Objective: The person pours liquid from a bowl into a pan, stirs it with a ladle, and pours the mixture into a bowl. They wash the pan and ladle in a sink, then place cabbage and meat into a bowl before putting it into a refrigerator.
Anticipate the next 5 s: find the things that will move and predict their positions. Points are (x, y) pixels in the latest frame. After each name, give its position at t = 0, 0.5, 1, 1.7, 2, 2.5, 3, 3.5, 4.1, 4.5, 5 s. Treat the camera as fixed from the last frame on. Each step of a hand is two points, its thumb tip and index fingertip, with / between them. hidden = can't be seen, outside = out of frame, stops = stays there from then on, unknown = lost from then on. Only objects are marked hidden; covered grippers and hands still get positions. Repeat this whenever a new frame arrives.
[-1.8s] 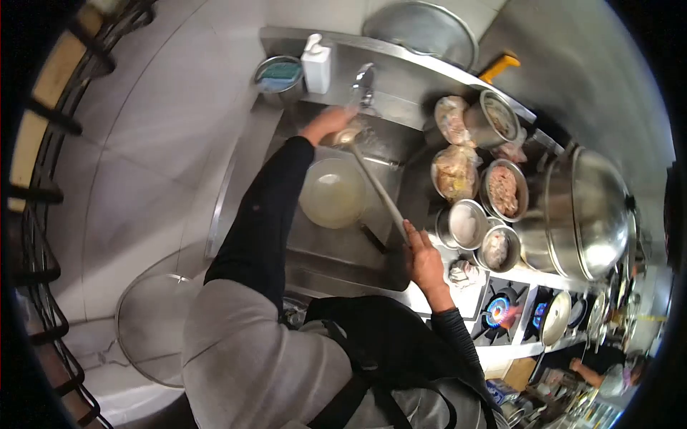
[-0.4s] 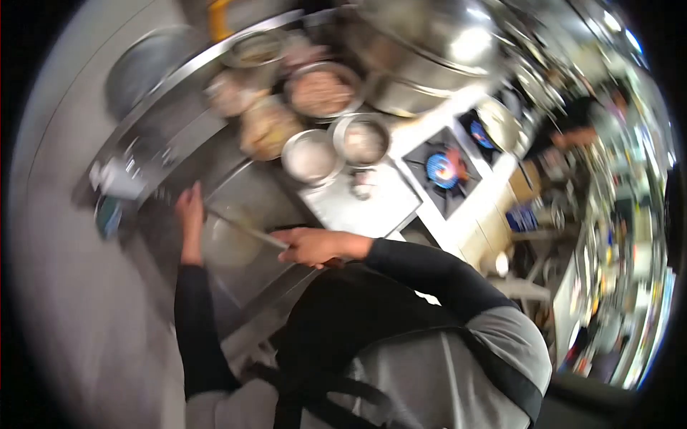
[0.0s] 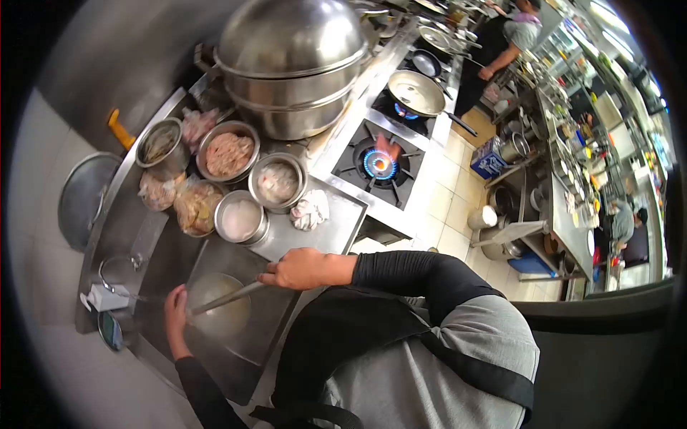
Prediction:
long-handled metal ladle: (225, 299) (290, 269) (468, 128) (504, 227) (503, 218) (508, 193) (501, 174) (515, 166) (524, 151) (525, 150) (545, 149)
pink cloth: hidden (569, 203) (569, 203) (569, 203) (569, 203) (569, 203) (569, 203) (569, 203) (569, 203) (569, 197) (578, 241)
stove burner knob: hidden hidden hidden (450, 180) (436, 185) (417, 192) (423, 184) (423, 184) hidden hidden hidden
left hand: (182, 292)/(184, 287) (233, 327)/(232, 328) (315, 291)/(307, 292) (419, 217)/(413, 216) (456, 205)/(453, 207) (418, 193)/(419, 192) (417, 187)/(418, 187) (419, 183)/(423, 185) (524, 155)/(525, 151) (526, 141)/(524, 141) (546, 138)/(544, 138)
right hand: (285, 277)/(260, 273) (362, 263)/(360, 251) (477, 181)/(475, 185) (501, 248)/(500, 255) (505, 236)/(506, 240) (523, 211)/(525, 216) (519, 195)/(522, 199) (520, 176)/(524, 180) (550, 167)/(546, 170) (568, 195)/(572, 195) (583, 236)/(584, 237)

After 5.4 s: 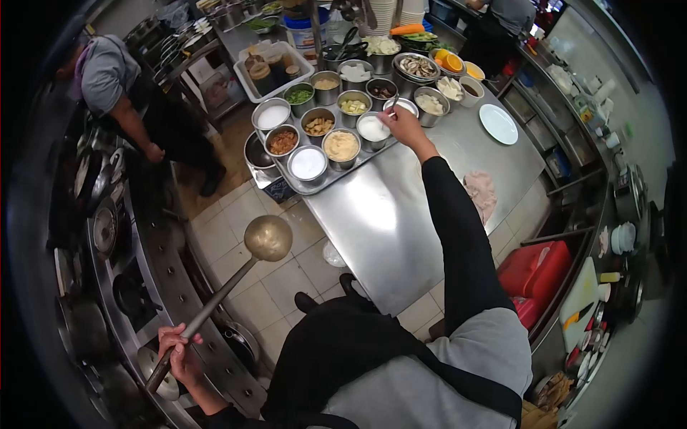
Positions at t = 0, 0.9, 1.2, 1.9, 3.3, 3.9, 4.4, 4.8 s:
long-handled metal ladle: (215, 301) (224, 294) (221, 297) (220, 286) (236, 255) (238, 256) (263, 241) (260, 235)
small metal spoon: (395, 102) (324, 158) (321, 159) (319, 157) (382, 133) (365, 141) (394, 126) (390, 126)
left hand: (179, 346)/(184, 341) (206, 339)/(211, 331) (207, 339)/(212, 332) (203, 331)/(208, 324) (213, 298)/(218, 290) (211, 300)/(217, 293) (230, 281)/(236, 274) (224, 280)/(231, 273)
right hand: (382, 116)/(391, 116) (331, 147)/(328, 154) (332, 148)/(326, 154) (331, 144)/(325, 150) (382, 127)/(373, 131) (380, 133)/(372, 136) (405, 120)/(398, 122) (408, 124)/(401, 124)

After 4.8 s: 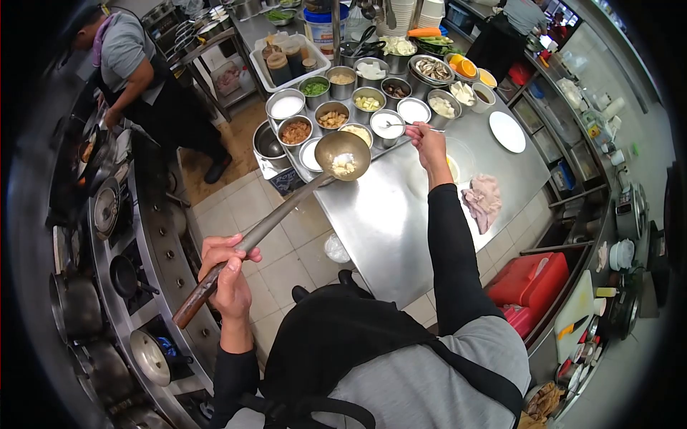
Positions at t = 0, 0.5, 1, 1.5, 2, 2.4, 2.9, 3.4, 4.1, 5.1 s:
long-handled metal ladle: (274, 218) (266, 228) (157, 364) (152, 355) (156, 364) (166, 362) hidden hidden hidden hidden
pink cloth: (483, 201) (483, 201) (483, 201) (483, 201) (483, 201) (483, 201) (483, 201) (515, 186) (482, 154) (475, 164)
small metal spoon: (404, 124) (403, 107) hidden hidden hidden hidden hidden hidden hidden hidden
left hand: (233, 261)/(241, 254) (236, 259)/(244, 253) (190, 380)/(182, 383) (197, 389)/(191, 390) (185, 358)/(184, 353) (239, 352)/(245, 351) (472, 311)/(479, 297) (517, 198)/(520, 186) (519, 153)/(513, 145) (525, 192)/(517, 181)
right hand: (421, 124)/(414, 123) (403, 111)/(403, 110) (172, 363)/(175, 361) (166, 356)/(163, 349) (159, 361)/(161, 354) (303, 353)/(306, 348) (441, 357)/(441, 358) (497, 280)/(496, 281) (503, 193)/(503, 186) (521, 200)/(518, 199)

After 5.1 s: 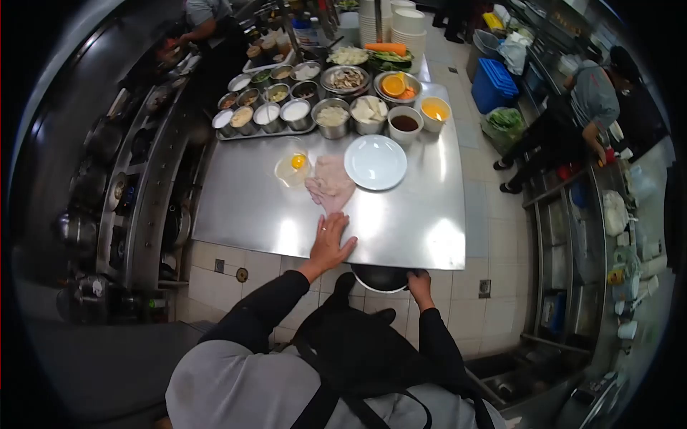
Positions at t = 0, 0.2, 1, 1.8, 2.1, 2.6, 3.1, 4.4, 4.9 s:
steel mixing bowl: (381, 279) (412, 302) (513, 277) (509, 145) (500, 115) (508, 76) (469, 28) outside outside
left hand: (354, 240)/(346, 219) (353, 239)/(348, 223) (372, 229)/(366, 219) (472, 193)/(467, 198) (471, 174)/(468, 179) (457, 47)/(455, 48) (450, 26)/(448, 27) outside outside
right hand: (409, 273)/(412, 271) (433, 317)/(433, 320) (516, 299)/(517, 299) (522, 155)/(521, 156) (513, 123)/(512, 125) (514, 86)/(515, 87) (480, 33)/(479, 35) (456, 10)/(457, 10) outside

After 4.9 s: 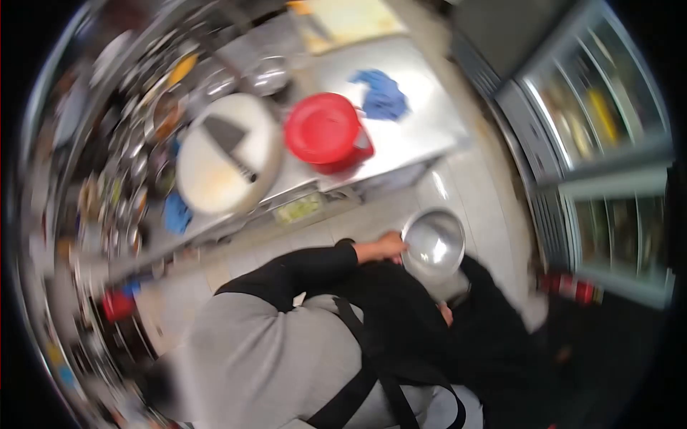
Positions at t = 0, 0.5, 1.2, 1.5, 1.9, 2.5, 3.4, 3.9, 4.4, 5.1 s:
steel mixing bowl: (433, 242) (349, 255) (283, 286) (298, 262) (300, 242) (304, 237) (304, 243) (302, 246) (313, 253) (453, 198)
handful of chopped cabbage: hidden hidden hidden hidden (306, 200) (299, 242) (303, 246) (301, 248) (309, 257) (450, 201)
small handful of chopped cabbage: hidden hidden hidden hidden hidden hidden (299, 204) (305, 223) (307, 245) hidden
left hand: (406, 248)/(403, 253) (339, 280)/(336, 278) (295, 300)/(294, 300) (308, 274)/(307, 275) (309, 253)/(308, 255) (313, 251)/(312, 252) (312, 256)/(311, 257) (310, 259)/(309, 260) (310, 276)/(307, 271) (430, 209)/(427, 205)
right hand: (440, 304)/(438, 306) (454, 234)/(456, 234) (297, 228)/(299, 226) (296, 210)/(297, 199) (305, 196)/(305, 191) (306, 243)/(301, 236) (291, 203)/(296, 200) (298, 221)/(300, 218) (307, 249)/(304, 239) (479, 233)/(480, 229)

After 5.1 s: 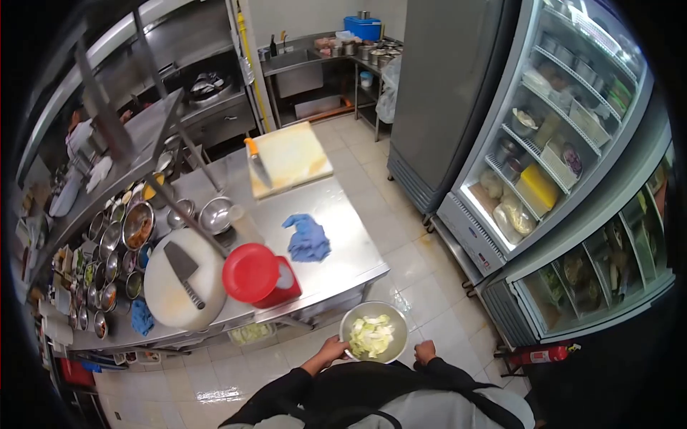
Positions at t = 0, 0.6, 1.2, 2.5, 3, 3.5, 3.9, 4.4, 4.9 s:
steel mixing bowl: (374, 332) (426, 229) (401, 173) (330, 80) (328, 63) (337, 48) (349, 42) (358, 39) (356, 40)
handful of chopped cabbage: (370, 336) (425, 233) (401, 175) (329, 80) (328, 64) (336, 48) (348, 42) (357, 39) (355, 40)
left hand: (349, 346)/(349, 341) (413, 247)/(409, 248) (398, 185)/(394, 187) (327, 83)/(325, 86) (323, 65)/(321, 67) (330, 48)/(329, 49) (341, 40)/(340, 42) (350, 38)/(350, 39) (348, 38)/(348, 40)
right hand: (416, 355)/(417, 352) (445, 243)/(443, 245) (467, 251)/(467, 250) (356, 80)/(356, 81) (347, 54)/(347, 54) (374, 42)/(376, 42) (375, 47)/(375, 46) (373, 35)/(374, 35) (375, 48)/(379, 49)

